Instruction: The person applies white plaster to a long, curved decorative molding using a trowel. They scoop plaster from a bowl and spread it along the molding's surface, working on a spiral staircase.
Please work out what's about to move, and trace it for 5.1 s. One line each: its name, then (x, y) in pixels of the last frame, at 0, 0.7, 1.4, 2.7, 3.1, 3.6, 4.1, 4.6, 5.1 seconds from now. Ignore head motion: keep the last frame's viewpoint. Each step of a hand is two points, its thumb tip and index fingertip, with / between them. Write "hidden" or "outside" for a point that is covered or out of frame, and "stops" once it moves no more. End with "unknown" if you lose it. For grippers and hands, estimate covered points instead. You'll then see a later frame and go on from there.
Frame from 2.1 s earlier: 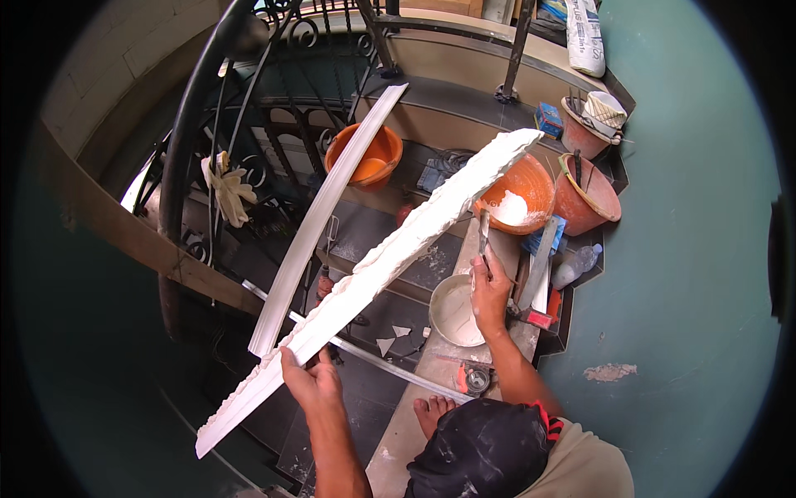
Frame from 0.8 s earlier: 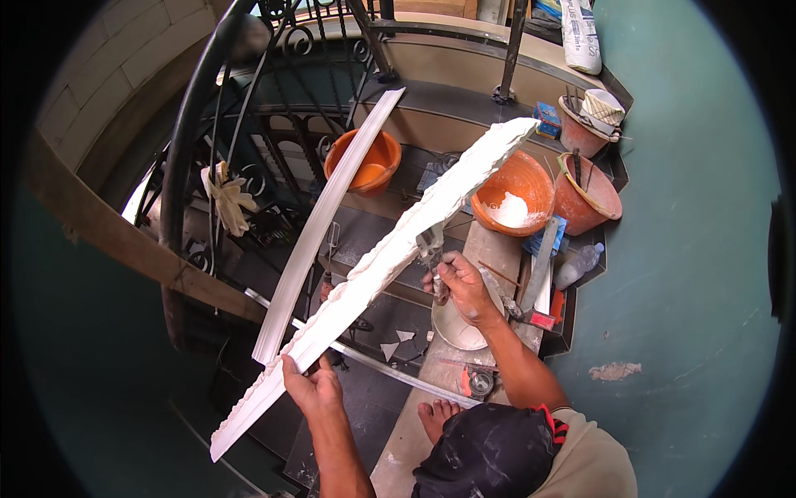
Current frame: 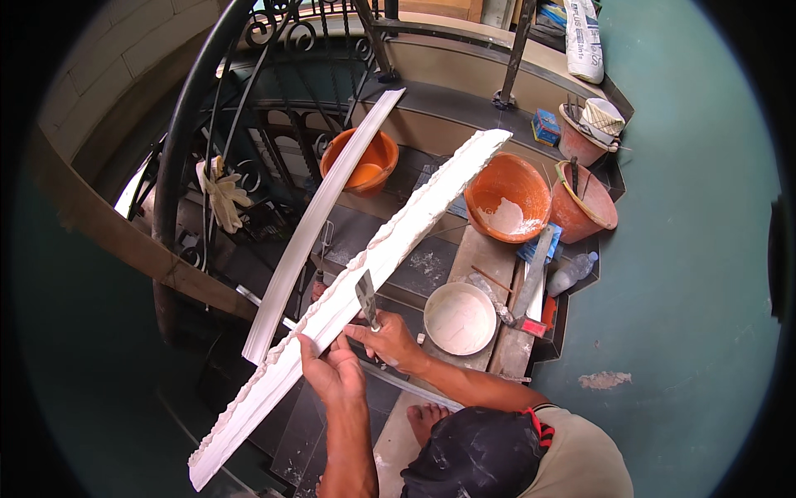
long white molding coated with plaster: (373, 265) (405, 244) (412, 249) (394, 302) (375, 311) (374, 313) (378, 310) (393, 289) (389, 280)
metal putty knife: (371, 311) (441, 258) (536, 250) (471, 280) (493, 300) (478, 307) (463, 314) (509, 262) (504, 227)
left hand: (298, 332)/(310, 318) (314, 330)/(330, 309) (336, 313)/(351, 292) (331, 353)/(336, 335) (333, 341)/(338, 324) (330, 349)/(333, 330) (318, 349)/(333, 328) (313, 346)/(329, 330) (307, 335)/(323, 322)
right hand: (348, 329)/(350, 321) (425, 264)/(423, 267) (522, 246)/(522, 252) (454, 285)/(459, 288) (505, 301)/(503, 294) (469, 317)/(472, 320) (471, 316)/(471, 306) (509, 277)/(508, 271) (501, 236)/(501, 228)

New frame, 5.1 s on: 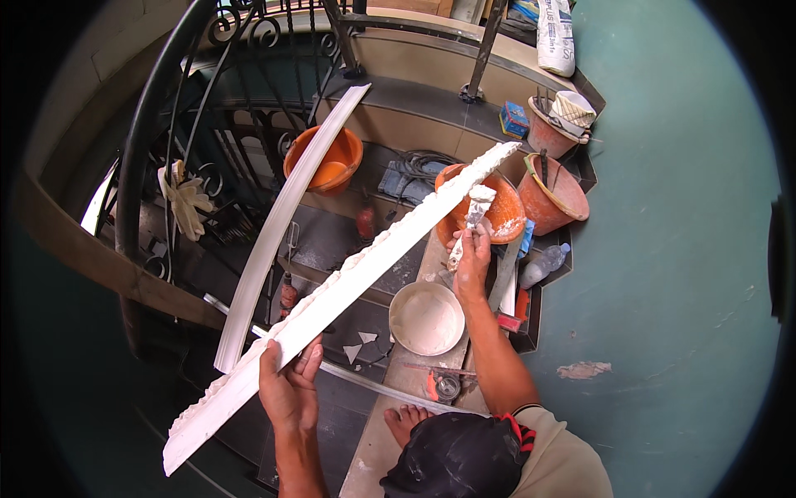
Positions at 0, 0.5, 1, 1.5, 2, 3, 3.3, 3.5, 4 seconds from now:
long white molding coated with plaster: (351, 280) (351, 270) (350, 270) (345, 275) (337, 281) (325, 303) (328, 298) (333, 293) (341, 285)
metal putty knife: (470, 222) (453, 232) (454, 230) (430, 255) (430, 273) (427, 322) (440, 315) (451, 311) (439, 245)
right hand: (467, 231)/(467, 222) (445, 242)/(453, 233) (444, 247)/(453, 237) (423, 271)/(432, 257) (434, 286)/(438, 271) (430, 324)/(437, 322) (442, 315)/(444, 319) (461, 313)/(459, 317) (438, 259)/(437, 256)

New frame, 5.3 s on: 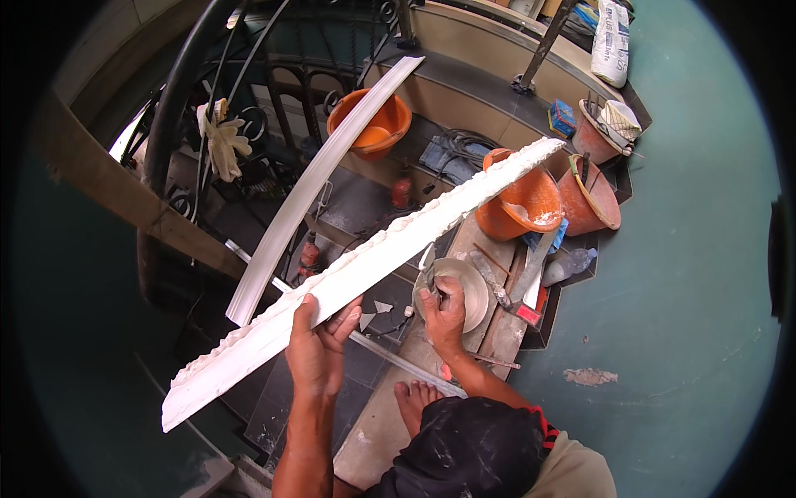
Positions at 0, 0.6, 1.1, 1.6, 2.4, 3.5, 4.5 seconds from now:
long white molding coated with plaster: (376, 255) (373, 257) (376, 257) (364, 265) (360, 272) (361, 268) (351, 276)
metal putty knife: (429, 274) (430, 267) (448, 255) (461, 288) (443, 301) (429, 271) (389, 293)
left hand: (307, 297)/(324, 285) (308, 297)/(326, 283) (307, 298)/(325, 285) (305, 298)/(322, 285) (306, 299)/(323, 285) (294, 306)/(321, 286) (294, 306)/(314, 289)
right hand: (423, 289)/(436, 279) (420, 278)/(440, 270) (433, 269)/(449, 264) (467, 305)/(469, 297) (449, 299)/(451, 293) (418, 289)/(430, 272) (374, 309)/(393, 296)

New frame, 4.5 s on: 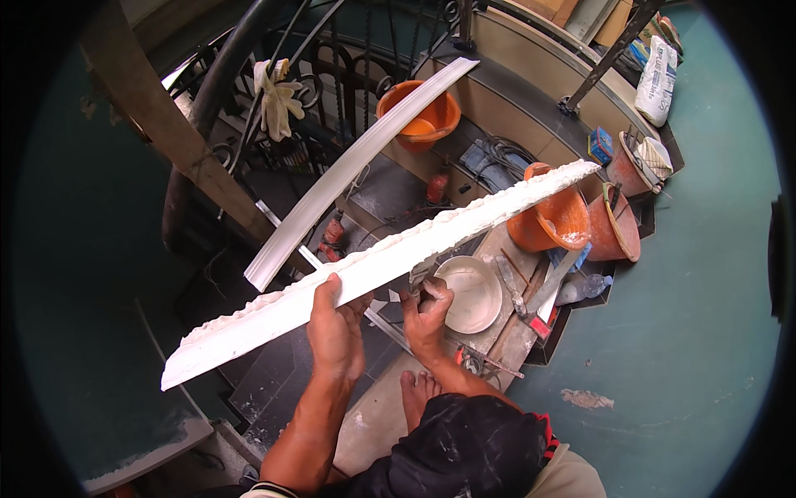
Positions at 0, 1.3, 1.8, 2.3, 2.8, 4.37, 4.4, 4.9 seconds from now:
long white molding coated with plaster: (394, 255) (380, 265) (397, 258) (399, 258) (399, 253) (382, 266) (382, 267) (392, 258)
metal putty knife: (422, 280) (503, 274) (485, 288) (464, 305) (485, 302) (418, 301) (411, 302) (473, 262)
right hand: (404, 294)/(426, 285) (498, 303)/(499, 303) (493, 287)/(492, 289) (468, 305)/(472, 301) (492, 303)/(490, 306) (420, 323)/(419, 306) (421, 321)/(416, 304) (458, 289)/(473, 268)

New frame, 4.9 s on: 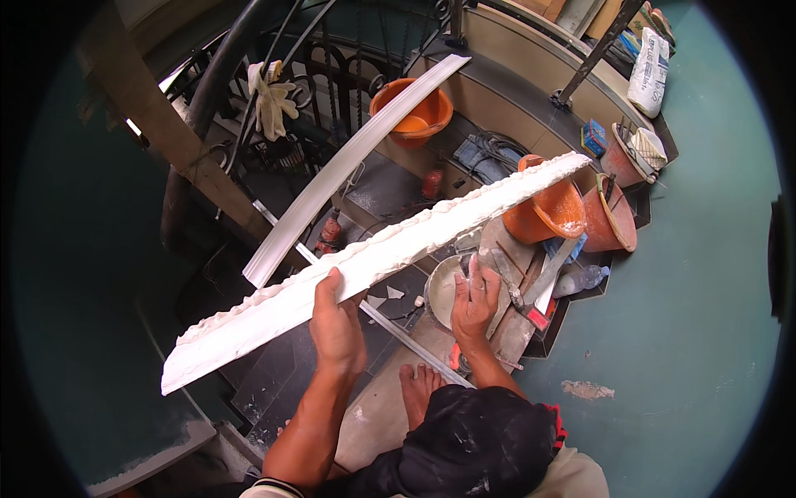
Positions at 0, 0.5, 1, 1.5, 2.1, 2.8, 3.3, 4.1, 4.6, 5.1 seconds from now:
long white molding coated with plaster: (392, 250) (415, 240) (423, 236) (420, 239) (427, 204) (362, 213) (346, 219) (354, 212) (366, 206) (388, 200)
metal putty knife: (471, 254) (472, 252) (525, 272) (521, 237) (507, 209) (460, 178) (451, 186) (450, 190) (455, 193) (489, 296)
left hand: (331, 270)/(347, 256) (325, 272)/(345, 257) (325, 285)/(338, 263) (324, 289)/(337, 266) (299, 302)/(314, 274) (327, 274)/(343, 256) (295, 287)/(320, 272) (295, 299)/(309, 286) (304, 305)/(319, 297) (420, 247)/(417, 259)
right hand: (457, 281)/(472, 259) (473, 269)/(482, 249) (515, 259)/(508, 263) (524, 220)/(511, 207) (508, 191)/(491, 178) (465, 163)/(448, 159) (452, 170)/(434, 169) (451, 173)/(433, 172) (454, 178)/(440, 180) (500, 308)/(499, 297)

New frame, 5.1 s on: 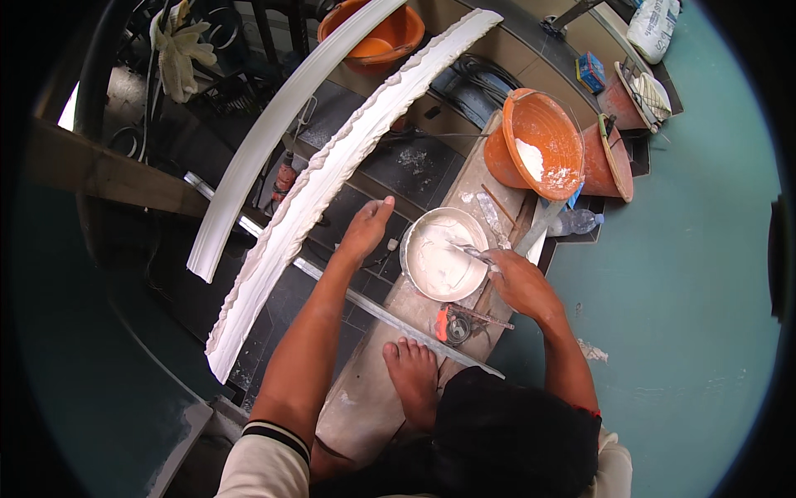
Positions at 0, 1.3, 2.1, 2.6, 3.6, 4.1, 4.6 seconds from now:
long white molding coated with plaster: (323, 176) (323, 176) (323, 176) (323, 176) (296, 217) (292, 226) (284, 234)
metal putty knife: (480, 256) (482, 298) (464, 298) (507, 300) (311, 290) (306, 274) (295, 296)
round metal plaster bowl: (445, 254) (487, 248) (480, 256) (466, 252) stops
left hand: (395, 200)/(391, 210) (458, 231)/(452, 229) (453, 233)/(447, 241) (424, 217)/(413, 231) (225, 360)/(235, 357) (216, 364)/(228, 364) (210, 364)/(225, 365)
right hand: (493, 272)/(491, 257) (496, 307)/(484, 304) (475, 302)/(462, 307) (518, 312)/(509, 310) (310, 305)/(305, 291) (297, 285)/(301, 271) (289, 314)/(294, 298)

